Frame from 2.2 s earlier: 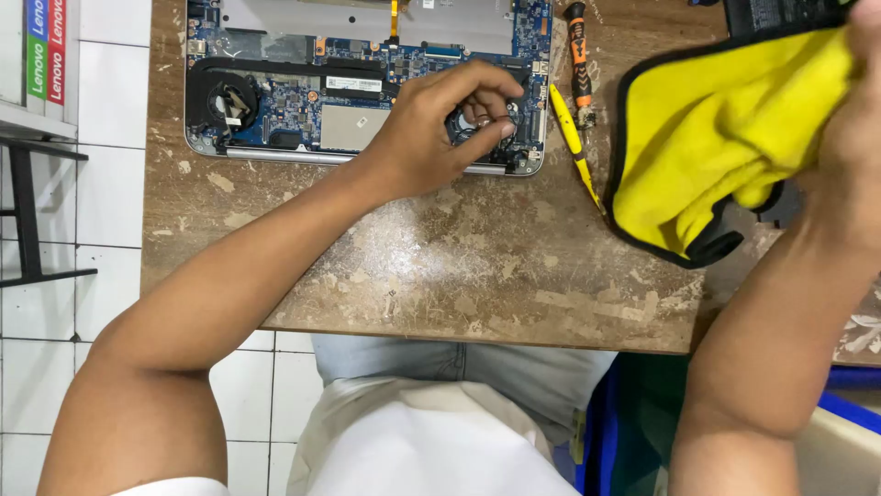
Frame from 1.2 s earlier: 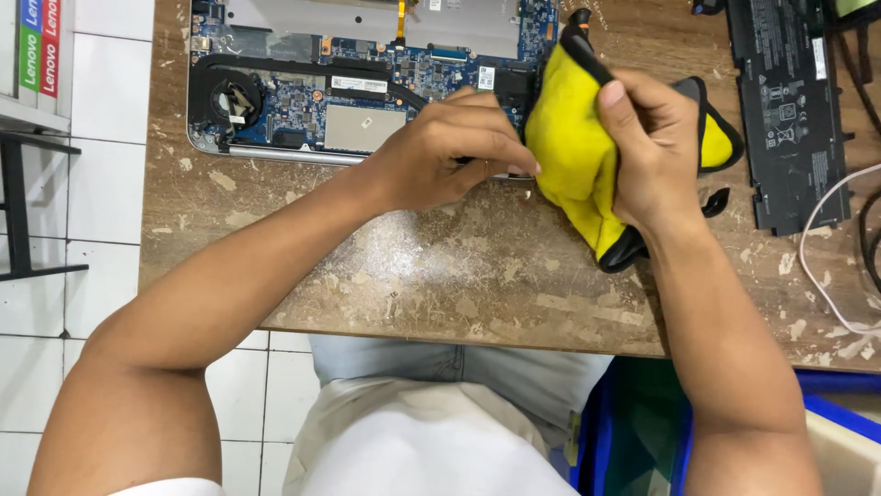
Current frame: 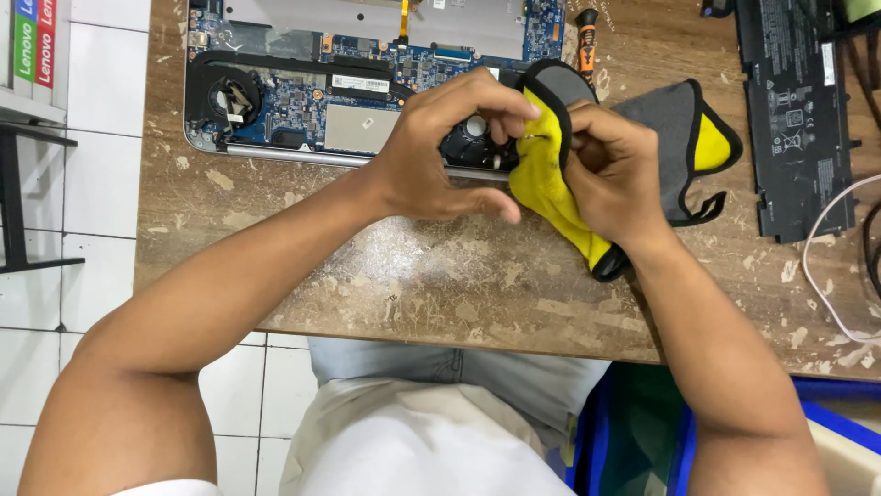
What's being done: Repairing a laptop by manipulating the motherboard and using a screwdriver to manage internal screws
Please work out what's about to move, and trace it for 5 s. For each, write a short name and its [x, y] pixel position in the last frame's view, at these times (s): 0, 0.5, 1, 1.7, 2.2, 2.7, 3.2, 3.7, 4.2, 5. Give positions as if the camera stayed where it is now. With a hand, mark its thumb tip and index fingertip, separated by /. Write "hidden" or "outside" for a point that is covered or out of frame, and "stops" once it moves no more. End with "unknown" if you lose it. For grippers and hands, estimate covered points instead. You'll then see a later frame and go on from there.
yellow and grey microfiber cloth: [619, 152] [621, 154] [620, 156] [620, 156] [621, 155] [628, 146] [647, 146] [637, 137] [640, 136] [634, 145]
left hand: [519, 223]/[535, 118] [519, 132]/[519, 133] [524, 138]/[531, 132] [534, 151]/[535, 112] [531, 140]/[537, 133] [509, 133]/[514, 139] [518, 133]/[520, 128] [523, 156]/[539, 150] [514, 143]/[525, 155] [506, 145]/[511, 143]
right hand: [561, 147]/[539, 136] [547, 137]/[540, 130] [551, 127]/[548, 122] [543, 137]/[538, 128] [544, 134]/[539, 131] [537, 157]/[532, 156] [550, 150]/[530, 148] [555, 148]/[547, 149] [543, 161]/[542, 160] [532, 160]/[528, 155]

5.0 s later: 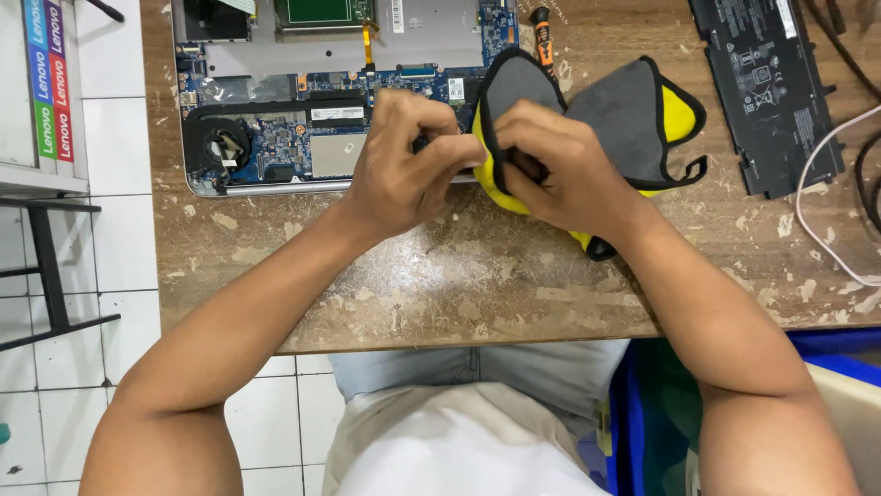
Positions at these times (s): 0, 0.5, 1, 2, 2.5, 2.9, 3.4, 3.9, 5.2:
left hand: [473, 149]/[478, 147] [470, 153]/[478, 150] [476, 152]/[481, 155] [467, 165]/[491, 157] [466, 149]/[486, 161] [466, 145]/[489, 155] [467, 155]/[488, 160] [474, 160]/[489, 159] [447, 114]/[453, 120]
right hand: [503, 160]/[496, 156] [498, 157]/[491, 155] [495, 154]/[490, 158] [493, 157]/[484, 168] [509, 163]/[497, 166] [510, 166]/[502, 167] [506, 155]/[503, 157] [509, 156]/[502, 165] [506, 169]/[499, 165]

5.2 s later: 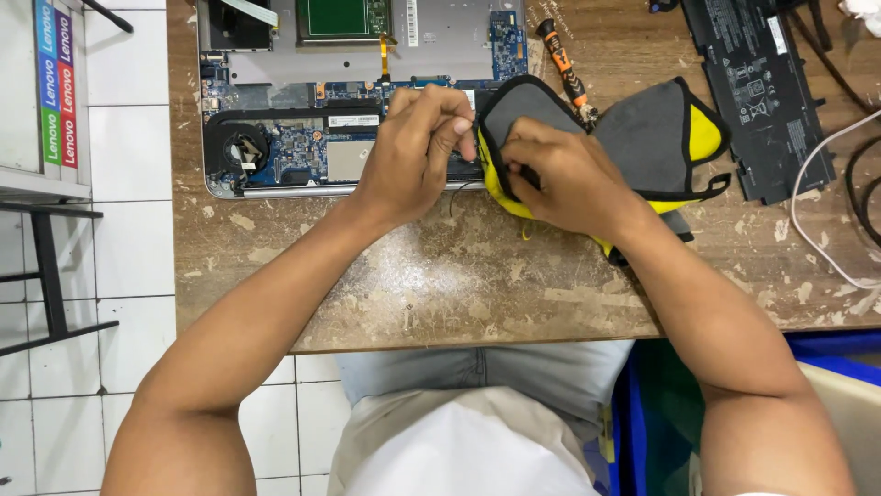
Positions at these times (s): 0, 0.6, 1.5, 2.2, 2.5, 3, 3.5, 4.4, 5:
left hand: [463, 118]/[468, 124] [467, 119]/[467, 122] [467, 121]/[468, 120] [478, 129]/[480, 130] [471, 151]/[490, 145] [495, 155]/[499, 154] [494, 154]/[500, 150] [490, 150]/[489, 149] [502, 160]/[503, 151]
right hand: [516, 172]/[509, 169] [519, 168]/[517, 169] [506, 159]/[501, 153] [503, 152]/[503, 151] [505, 148]/[503, 146] [503, 155]/[494, 155] [516, 149]/[503, 154] [510, 162]/[503, 163] [533, 137]/[518, 146]

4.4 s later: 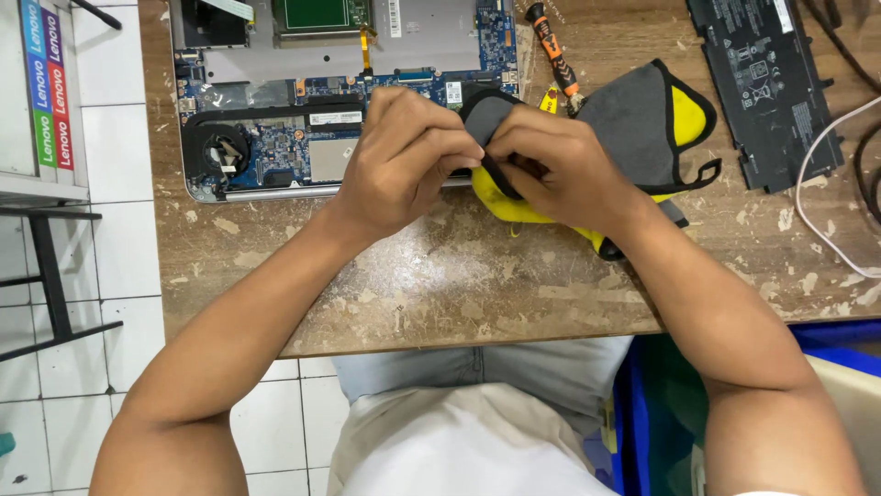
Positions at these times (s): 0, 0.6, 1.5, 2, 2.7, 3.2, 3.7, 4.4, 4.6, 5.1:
yellow and grey microfiber cloth: [600, 141] [601, 152] [600, 153] [597, 152] [604, 149] [635, 152] [650, 157] [726, 133] [704, 142] [704, 142]
yellow utility knife: [549, 102] [549, 102] [549, 102] [549, 102] [549, 102] [549, 102] [549, 102] [557, 81] [542, 68] [542, 68]
left hand: [472, 150]/[472, 148] [485, 160]/[487, 151] [478, 155]/[486, 151] [479, 158]/[477, 154] [465, 140]/[469, 150] [462, 137]/[459, 140] [449, 128]/[447, 122] [447, 110]/[446, 108] [453, 106]/[450, 105] [461, 109]/[471, 84]
right hand: [497, 159]/[490, 161] [520, 133]/[504, 144] [508, 148]/[495, 156] [505, 149]/[491, 156] [502, 168]/[486, 161] [580, 166]/[532, 159] [506, 292]/[483, 204] [632, 118]/[604, 99] [501, 170]/[498, 126] [482, 158]/[498, 157]

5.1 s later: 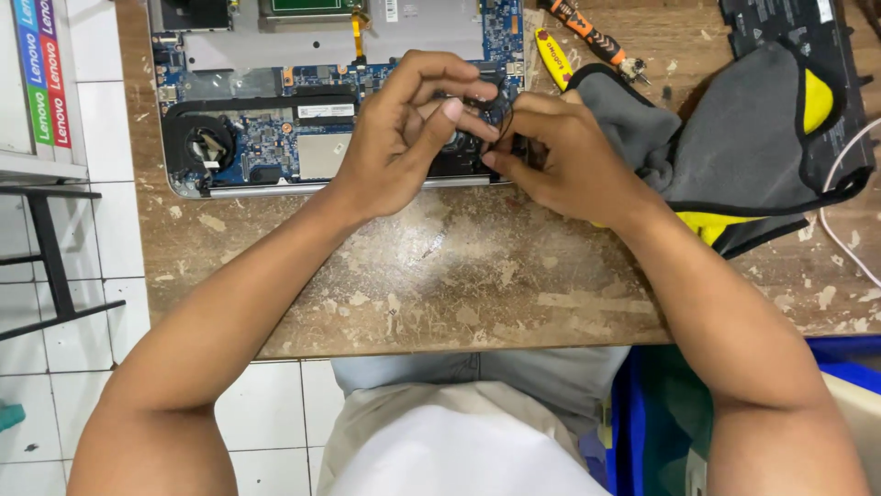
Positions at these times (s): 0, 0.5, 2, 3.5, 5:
open laptop with exposed motherboard: [337, 90] [337, 90] [337, 90] [486, 99] [487, 91]
left hand: [459, 106]/[472, 78] [445, 144]/[467, 104] [457, 182]/[479, 166] [459, 199]/[440, 191] [435, 202]/[433, 65]
right hand: [483, 156]/[501, 155] [485, 155]/[487, 147] [489, 147]/[486, 142] [460, 210]/[456, 194] [428, 152]/[422, 150]

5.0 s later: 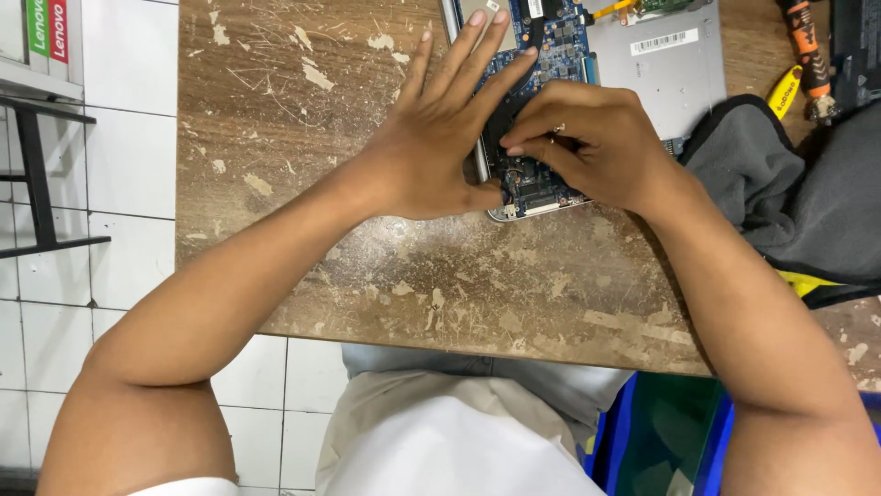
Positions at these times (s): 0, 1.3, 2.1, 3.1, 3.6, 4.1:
open laptop with exposed motherboard: [585, 90] [571, 52] stops
orange and black screwdriver: [808, 55] [684, 97] [646, 66] [657, 94] stops
left hand: [498, 197]/[532, 51] [513, 171]/[535, 62] [530, 53]/[570, 34] [557, 163]/[572, 146] [563, 163]/[566, 154] [561, 159]/[564, 143]
right hand: [512, 145]/[505, 142] [625, 161]/[657, 134] [615, 81]/[628, 65] [612, 119]/[624, 108] [608, 120]/[626, 103] [598, 114]/[623, 109]

